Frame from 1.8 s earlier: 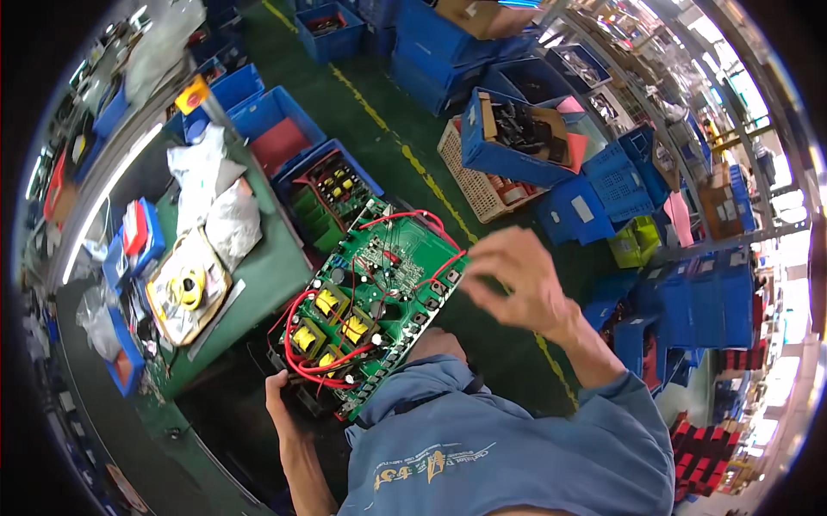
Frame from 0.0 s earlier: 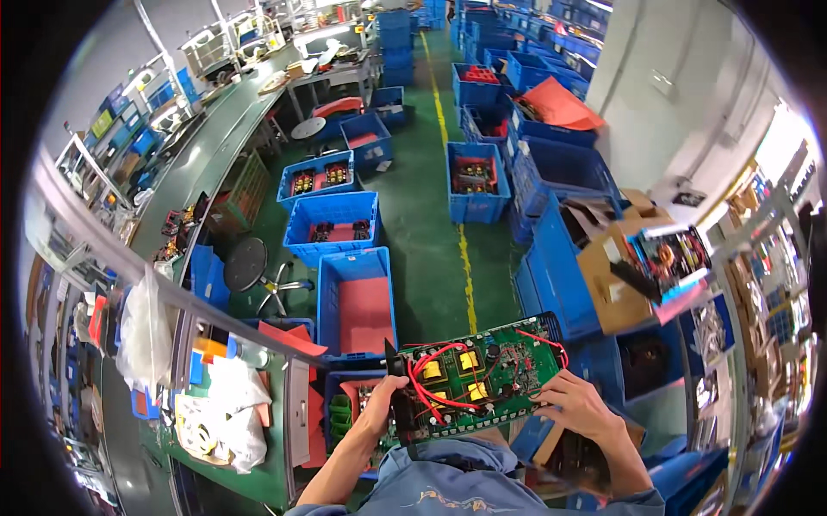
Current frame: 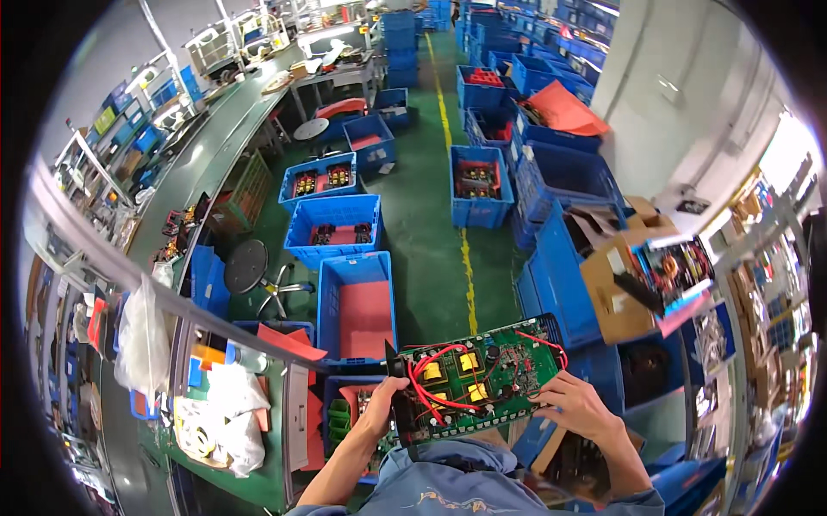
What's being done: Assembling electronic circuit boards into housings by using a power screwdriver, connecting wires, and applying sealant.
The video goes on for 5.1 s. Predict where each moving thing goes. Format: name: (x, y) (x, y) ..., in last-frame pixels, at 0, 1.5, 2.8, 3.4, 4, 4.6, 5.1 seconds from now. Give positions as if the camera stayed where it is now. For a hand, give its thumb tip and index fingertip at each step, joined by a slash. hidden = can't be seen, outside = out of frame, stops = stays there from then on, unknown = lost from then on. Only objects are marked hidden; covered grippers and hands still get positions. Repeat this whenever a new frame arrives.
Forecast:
green circuit board with red wires and black end panels: (476, 378) (361, 140) (323, 106) (310, 113) (323, 104) (322, 96) (309, 90)
left hand: (395, 380)/(416, 382) (337, 145)/(343, 149) (311, 107)/(315, 112) (299, 108)/(300, 119) (309, 105)/(311, 109) (313, 94)/(316, 99) (312, 85)/(311, 91)
right hand: (536, 416)/(533, 404) (493, 229)/(493, 232) (408, 112)/(408, 115) (395, 109)/(395, 112) (396, 115)/(396, 118) (400, 107)/(399, 110) (364, 98)/(364, 100)

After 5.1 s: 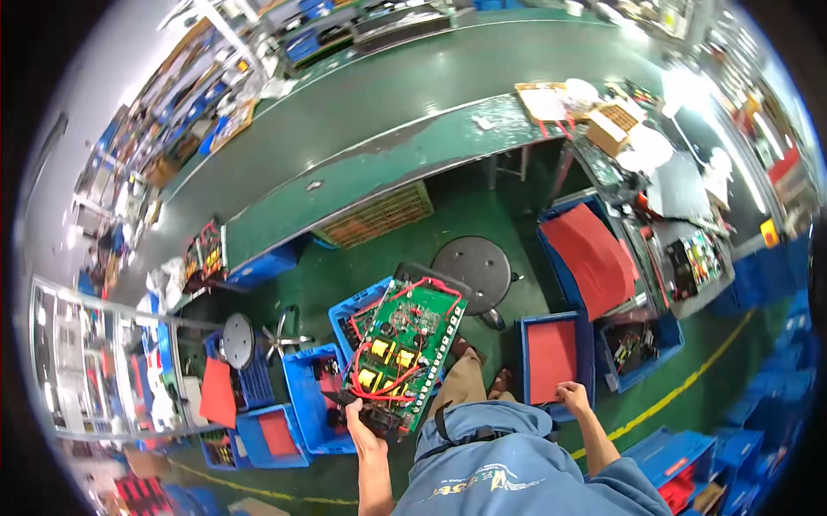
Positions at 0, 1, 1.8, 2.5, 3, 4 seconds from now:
green circuit board with red wires and black end panels: (404, 350) (396, 190) (416, 148) (419, 114) (404, 180) (420, 136)
long red-handled brush: (543, 128) (543, 128) (543, 128) (540, 115) (553, 103) (538, 95)
left hand: (351, 401)/(359, 392) (326, 233)/(342, 229) (374, 155)/(360, 152) (393, 121)/(374, 106) (364, 175)/(358, 162) (380, 135)/(366, 127)
right hand: (555, 387)/(552, 388) (548, 377)/(546, 380) (526, 171)/(525, 173) (539, 125)/(544, 124) (553, 107)/(555, 105) (535, 97)/(537, 94)

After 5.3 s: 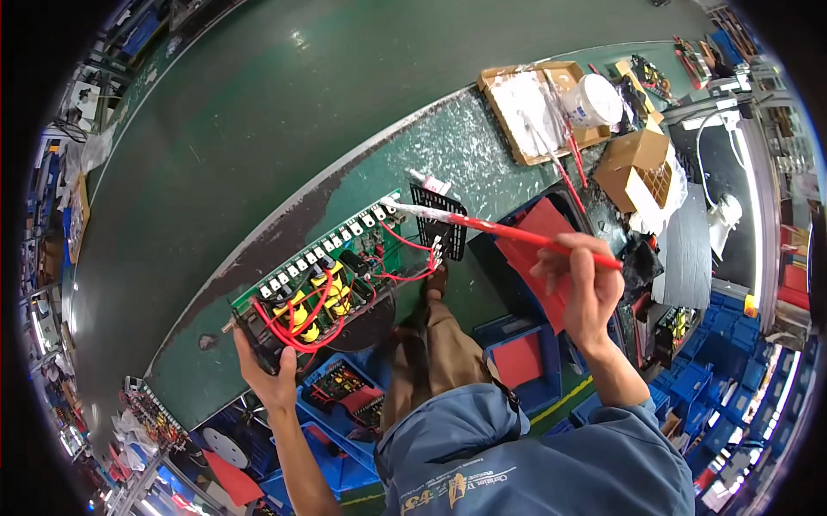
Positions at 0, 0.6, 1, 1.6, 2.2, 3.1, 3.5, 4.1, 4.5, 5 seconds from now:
long red-handled brush: (507, 232) (463, 245) (467, 244) (470, 251) (449, 260) (438, 265) (596, 157) (547, 131) (544, 128) (458, 243)
left hand: (284, 347)/(239, 315) (270, 354)/(241, 332) (272, 358)/(243, 334) (273, 363)/(242, 340) (280, 359)/(244, 334) (283, 357)/(236, 329) (273, 355)/(228, 330) (276, 324)/(235, 300) (290, 323)/(242, 301) (285, 330)/(236, 302)
right hand: (579, 249)/(555, 236) (516, 266)/(501, 252) (520, 262)/(502, 248) (528, 263)/(507, 252) (506, 278)/(487, 266) (504, 274)/(482, 265) (619, 186)/(611, 178) (551, 137)/(551, 135) (614, 147)/(591, 142) (538, 248)/(516, 241)

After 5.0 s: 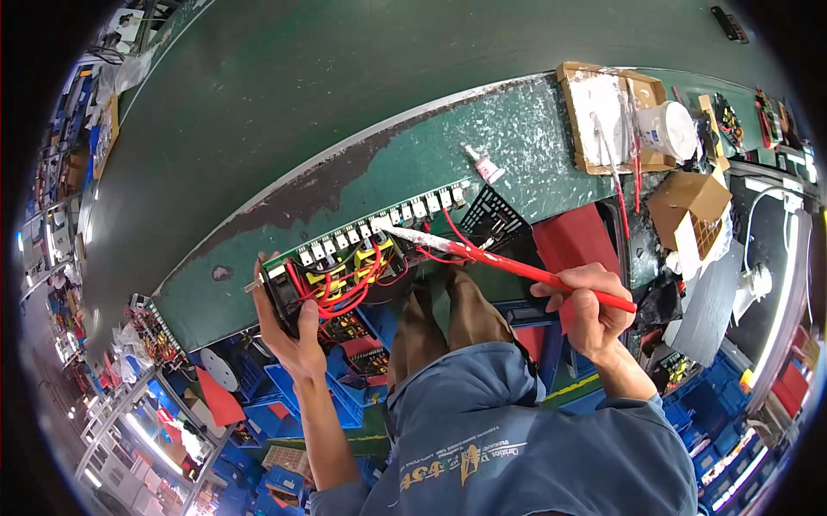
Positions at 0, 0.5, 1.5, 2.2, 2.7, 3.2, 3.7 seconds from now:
green circuit board with red wires and black end panels: (375, 253) (374, 249) (377, 257) (379, 256) (387, 252) (351, 247) (350, 254)
long red-handled brush: (504, 264) (499, 262) (486, 277) (463, 302) (552, 194) (645, 169) (629, 160)
left hand: (305, 300)/(258, 260) (303, 293)/(256, 257) (312, 299)/(260, 263) (315, 300)/(275, 266) (330, 311)/(273, 263) (279, 309)/(259, 286) (275, 301)/(283, 292)
right hand: (580, 290)/(561, 275) (561, 281)/(546, 273) (552, 293)/(533, 284) (534, 317)/(517, 308) (657, 256)/(635, 230) (659, 193)/(653, 180) (652, 171)/(642, 170)

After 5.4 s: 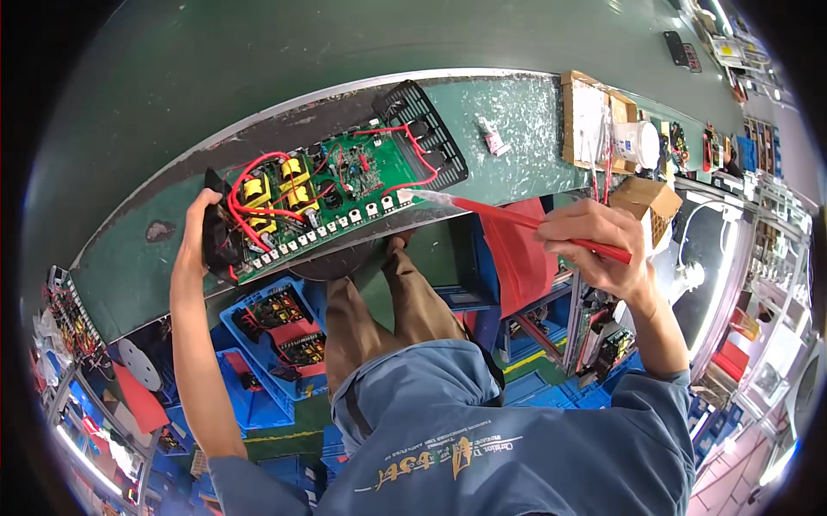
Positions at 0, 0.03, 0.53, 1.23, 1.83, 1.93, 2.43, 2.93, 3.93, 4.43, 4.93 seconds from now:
long red-handled brush: (517, 219) (515, 217) (510, 210) (474, 233) (459, 239) (451, 254) (446, 254) (433, 257) (396, 273) (368, 290) (359, 301)
right hand: (548, 250)/(550, 231) (544, 250)/(546, 230) (542, 249)/(538, 232) (504, 268)/(494, 254) (492, 277)/(478, 260) (487, 284)/(471, 270) (488, 286)/(469, 275) (467, 290)/(446, 283) (440, 307)/(413, 298) (404, 318)/(375, 311) (398, 324)/(368, 319)

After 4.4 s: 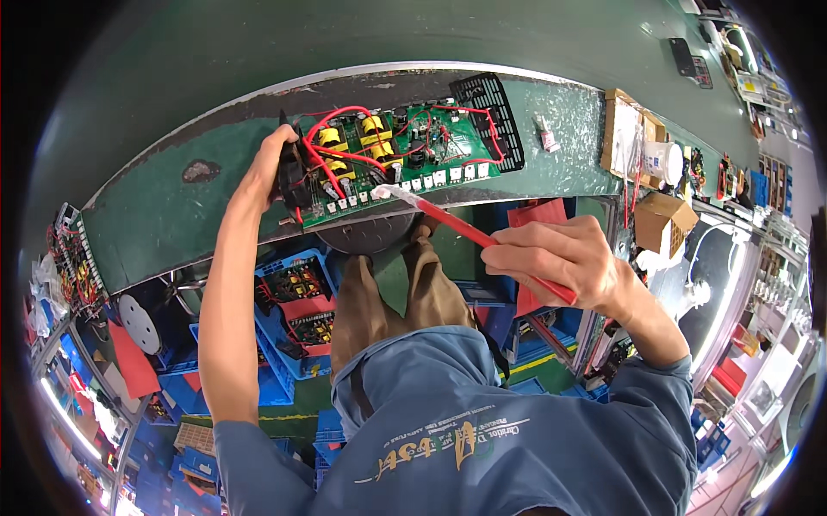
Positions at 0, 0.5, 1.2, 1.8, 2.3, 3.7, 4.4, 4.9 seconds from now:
green circuit board with red wires and black end panels: (394, 152) (394, 152) (395, 153) (397, 154) (395, 155) (400, 151) (393, 154) (334, 182)
long red-handled brush: (476, 236) (466, 246) (455, 235) (467, 203) (462, 199) (457, 213) (628, 180) (612, 173)
left hand: (293, 132)/(300, 152) (292, 132)/(297, 155) (295, 135)/(305, 156) (296, 134)/(305, 154) (296, 135)/(301, 155) (298, 131)/(302, 150) (278, 145)/(283, 159) (264, 262)/(267, 251)
right hand: (501, 268)/(487, 253) (495, 274)/(481, 259) (477, 267)/(467, 249) (511, 194)/(508, 196) (500, 192)/(495, 189) (505, 230)/(495, 223) (629, 197)/(625, 190) (558, 197)/(548, 194)

